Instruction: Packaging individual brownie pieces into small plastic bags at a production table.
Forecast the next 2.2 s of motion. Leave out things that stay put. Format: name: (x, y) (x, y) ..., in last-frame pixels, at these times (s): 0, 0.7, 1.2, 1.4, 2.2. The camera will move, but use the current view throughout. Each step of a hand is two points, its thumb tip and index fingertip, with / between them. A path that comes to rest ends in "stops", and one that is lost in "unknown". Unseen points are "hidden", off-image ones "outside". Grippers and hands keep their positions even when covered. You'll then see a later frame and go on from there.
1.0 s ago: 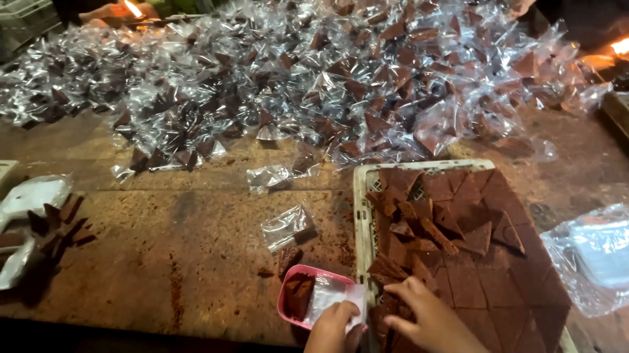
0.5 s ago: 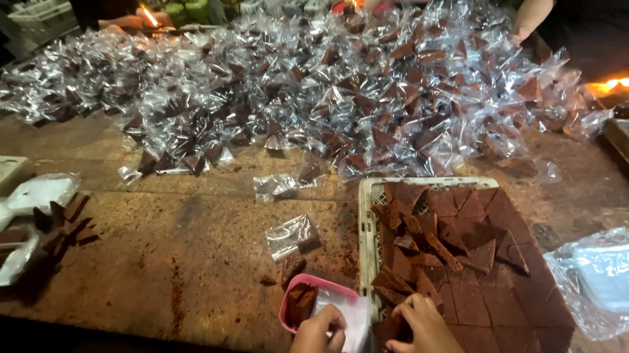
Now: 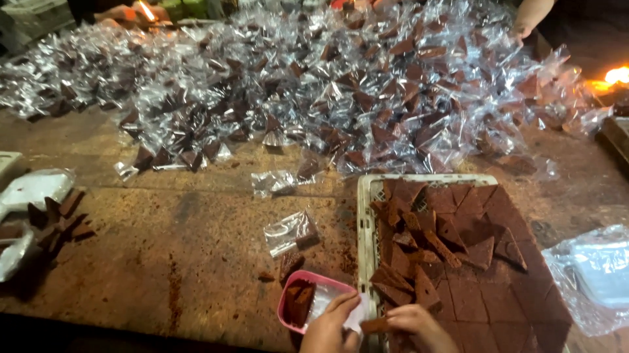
small clear plastic bag: hidden (341, 312) (392, 311) (416, 311) hidden
left hand: (348, 332)/(361, 298) (352, 337)/(354, 332) (382, 333)/(390, 291) (409, 351)/(429, 326) (348, 341)/(354, 337)
right hand: (393, 339)/(380, 320) (420, 299)/(430, 283) (407, 338)/(390, 315) (435, 316)/(412, 297) (446, 298)/(437, 285)

